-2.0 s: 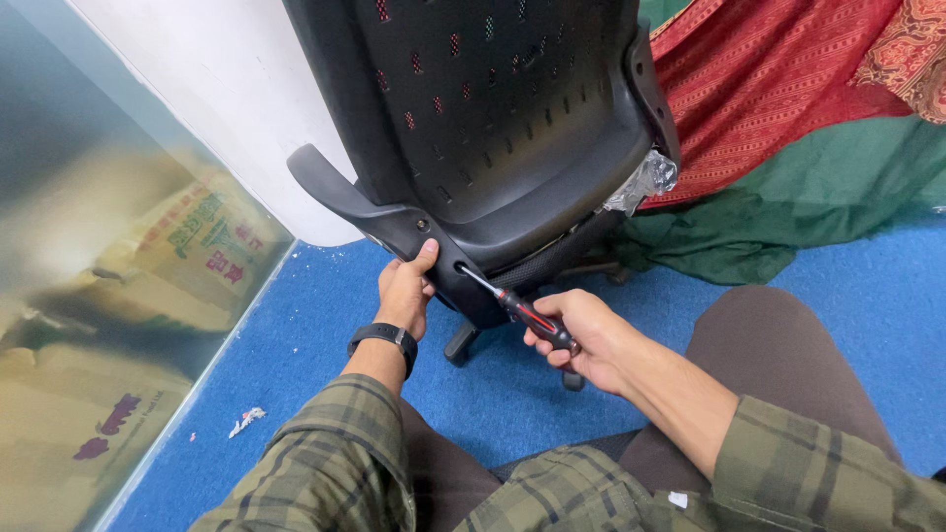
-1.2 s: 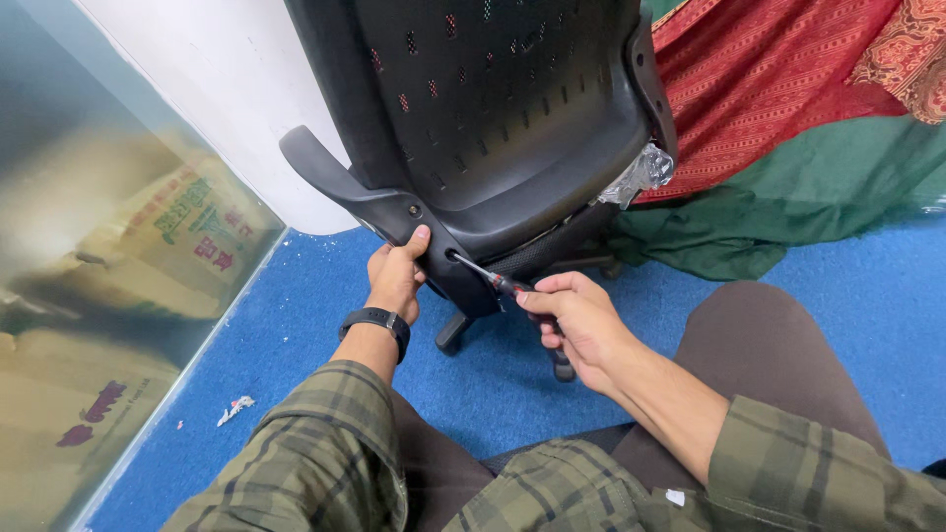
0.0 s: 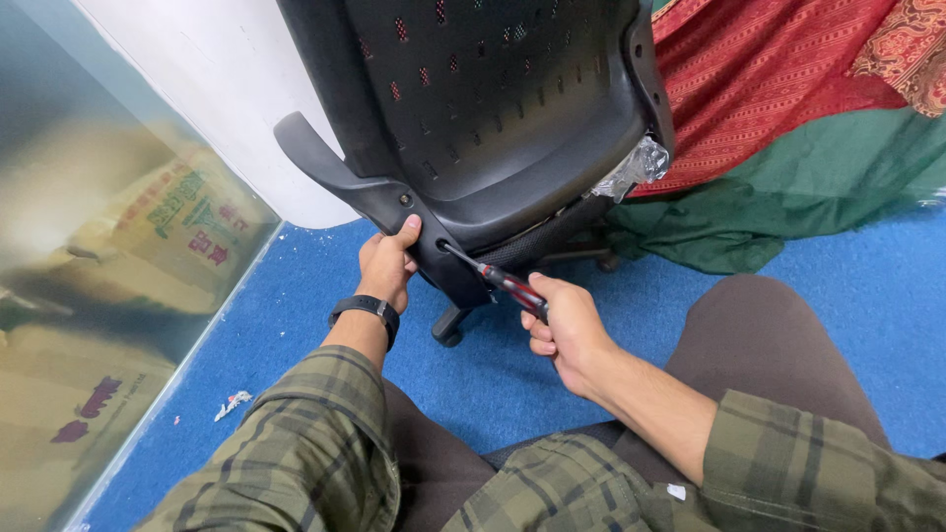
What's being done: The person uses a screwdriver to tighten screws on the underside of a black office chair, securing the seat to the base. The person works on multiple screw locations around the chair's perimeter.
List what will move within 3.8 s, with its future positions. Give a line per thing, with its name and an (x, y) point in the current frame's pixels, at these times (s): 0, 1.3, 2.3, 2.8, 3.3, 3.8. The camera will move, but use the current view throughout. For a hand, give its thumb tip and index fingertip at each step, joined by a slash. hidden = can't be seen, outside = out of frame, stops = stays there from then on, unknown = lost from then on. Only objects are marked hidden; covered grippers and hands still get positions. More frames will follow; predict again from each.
red and black screwdriver: (506, 284) (506, 288) (490, 299) stops
right hand: (536, 275)/(525, 292) (516, 288)/(524, 297) (494, 311)/(489, 328) (495, 323)/(510, 331) (487, 311)/(506, 329) (487, 289)/(482, 328)

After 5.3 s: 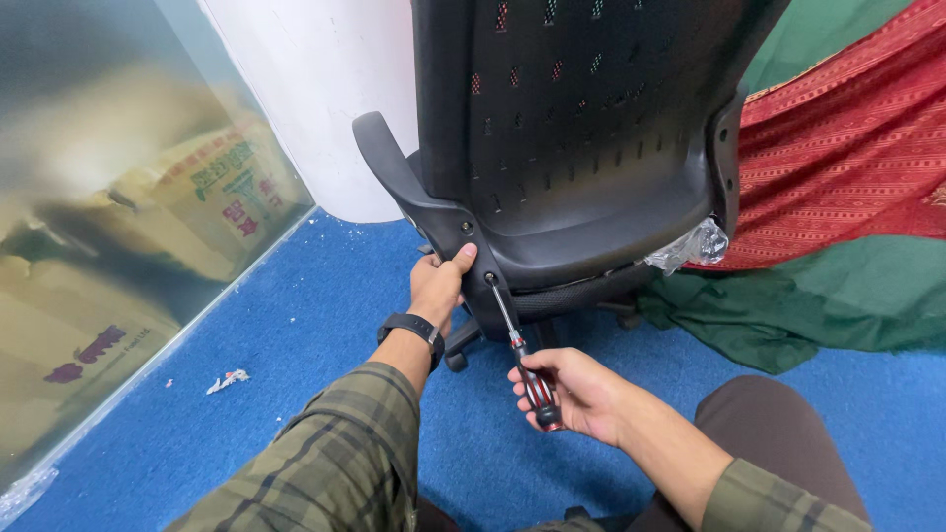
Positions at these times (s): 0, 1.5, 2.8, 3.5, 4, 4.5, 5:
red and black screwdriver: (523, 356) (535, 344) (508, 280) (508, 267) (506, 263) (504, 266) (497, 266)
left hand: (470, 245)/(467, 256) (463, 262)/(462, 262) (444, 198)/(421, 173) stops
right hand: (527, 359)/(516, 380) (535, 378)/(535, 374) (503, 291)/(501, 304) (501, 272)/(496, 280) (504, 274)/(511, 268) (507, 278)/(517, 296) (502, 280)/(507, 303)

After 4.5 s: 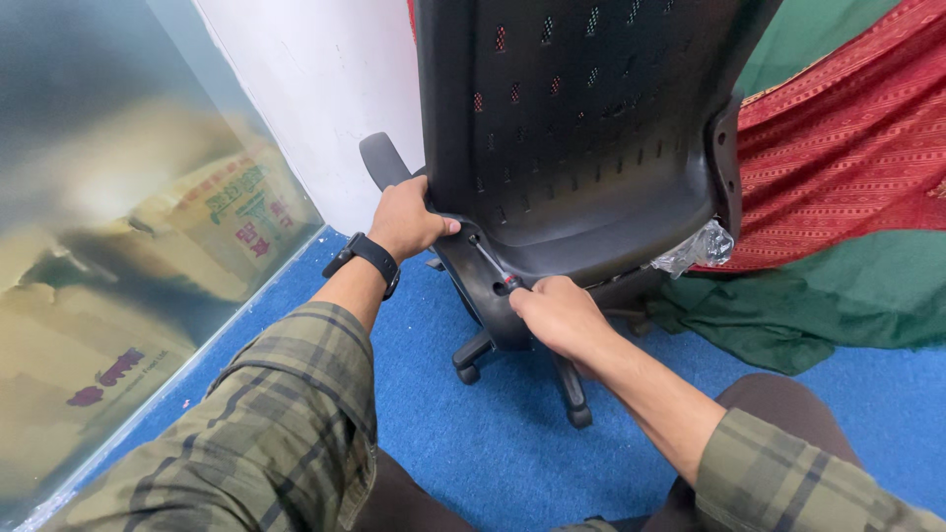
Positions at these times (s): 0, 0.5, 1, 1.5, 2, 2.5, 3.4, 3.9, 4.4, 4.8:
red and black screwdriver: (516, 288) (508, 288) (513, 284) (511, 276) (522, 276) (519, 269) (519, 273) (518, 269) (516, 279) (517, 277)
right hand: (519, 300)/(530, 318) (514, 303)/(519, 325) (521, 277)/(514, 290) (519, 278)/(546, 267) (518, 273)/(552, 264) (513, 281)/(543, 244) (523, 280)/(539, 277) (529, 274)/(538, 276) (535, 284)/(538, 283) (499, 295)/(539, 245)

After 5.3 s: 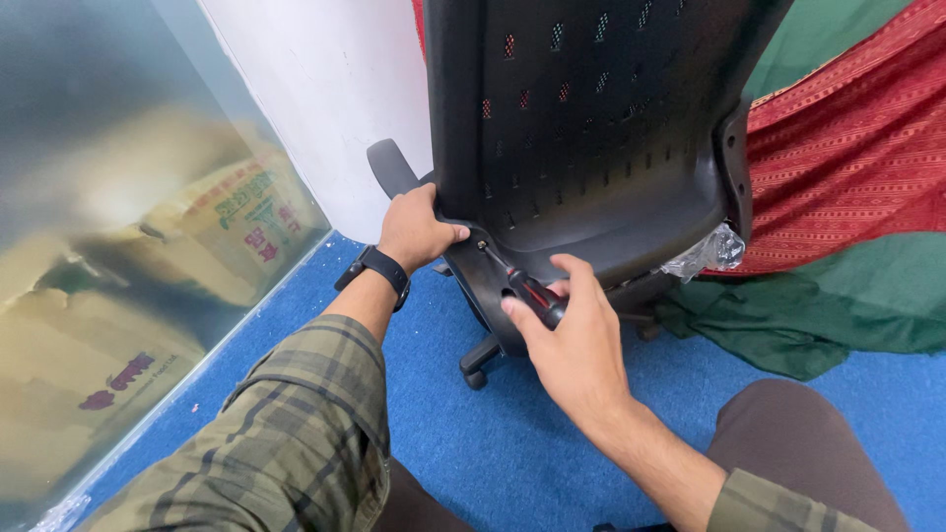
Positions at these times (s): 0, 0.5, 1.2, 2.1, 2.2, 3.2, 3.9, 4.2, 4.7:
red and black screwdriver: (525, 287) (532, 284) (535, 310) (549, 328) (550, 334) (574, 311) (575, 315) (598, 315) (653, 310)
black office chair: (578, 185) (578, 185) (578, 185) (578, 185) (578, 185) (578, 185) (565, 189) (557, 182) (539, 203)
left hand: (463, 230)/(445, 208) (464, 231)/(444, 209) (460, 228)/(434, 199) (491, 257)/(481, 259) (491, 264)/(482, 268) (532, 274)/(531, 278) (520, 311)/(520, 300) (502, 320)/(499, 306) (449, 323)/(443, 316)
right hand: (513, 299)/(553, 257) (527, 307)/(555, 260) (548, 332)/(554, 332) (559, 353)/(565, 348) (564, 356)/(572, 359) (584, 329)/(589, 342) (586, 332)/(592, 350) (608, 337)/(613, 356) (658, 332)/(656, 345)

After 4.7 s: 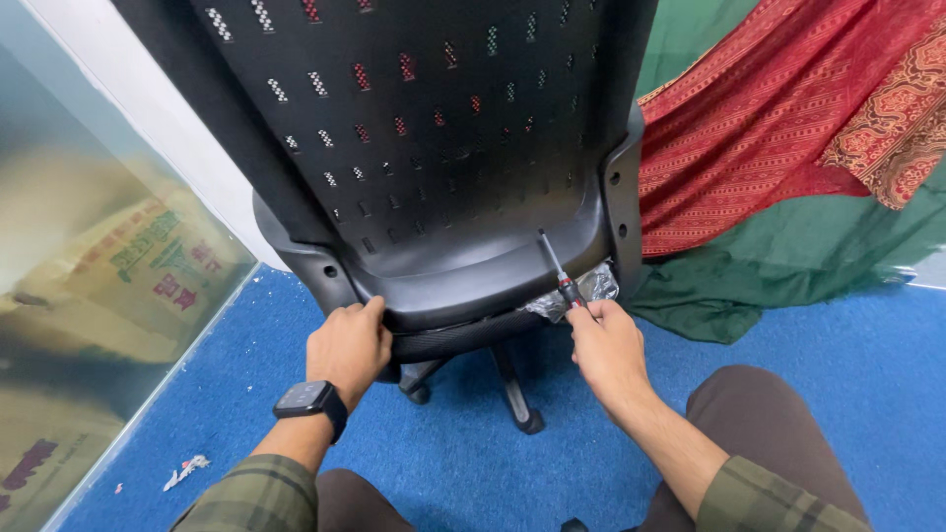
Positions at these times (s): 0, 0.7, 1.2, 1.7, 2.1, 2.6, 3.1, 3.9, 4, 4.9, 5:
red and black screwdriver: (569, 291) (564, 300) (605, 210) (591, 142) (587, 136) (568, 167) (566, 191) (616, 256) (613, 289) (589, 323) (588, 324)
black office chair: (451, 199) (404, 203) (391, 175) (388, 164) (387, 163) (378, 182) (380, 203) (397, 215) (401, 216) (384, 217) (384, 217)
left hand: (381, 326)/(374, 320) (409, 279)/(401, 279) (555, 230)/(524, 221) (554, 235)/(530, 217) (542, 241)/(528, 223) (521, 281)/(506, 261) (524, 299)/(502, 289) (574, 279)/(546, 274) (578, 273)/(550, 269) (604, 211)/(608, 208) (614, 199)/(619, 193)
right hand: (574, 310)/(575, 323) (555, 326)/(566, 327) (581, 237)/(593, 246) (560, 176)/(579, 147) (551, 160)/(576, 159) (543, 206)/(538, 194) (545, 236)/(550, 220) (619, 262)/(600, 276) (618, 295)/(595, 309) (592, 324)/(572, 336) (592, 323)/(571, 336)

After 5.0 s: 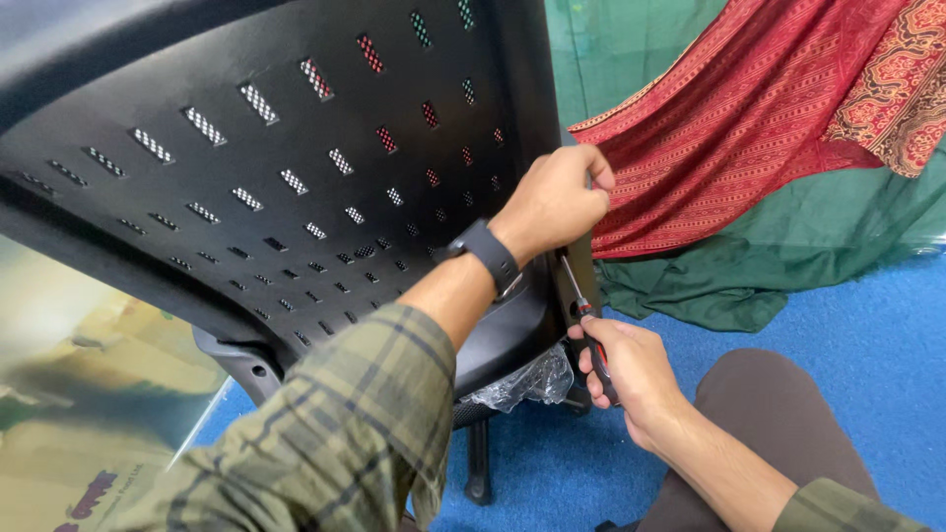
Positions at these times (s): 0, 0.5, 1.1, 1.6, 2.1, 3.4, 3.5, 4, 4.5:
red and black screwdriver: (588, 322) (594, 330) (591, 334) (584, 329) (569, 317) (583, 305) (576, 312) (573, 316) (569, 320)
black office chair: (355, 248) (354, 196) (346, 169) (329, 161) (320, 171) stops
left hand: (597, 192)/(601, 184) (586, 192)/(582, 180) (570, 233)/(565, 207) (573, 250)/(554, 210) (552, 249)/(539, 204) (548, 246)/(528, 204) (547, 246)/(527, 203) (544, 245)/(527, 200) (542, 247)/(529, 208)
right hand: (593, 321)/(573, 337) (609, 327)/(576, 337) (608, 332)/(575, 346) (587, 323)/(572, 342) (571, 334)/(587, 347) (591, 311)/(593, 313) (578, 323)/(589, 313) (576, 351)/(590, 311) (576, 309)/(551, 323)

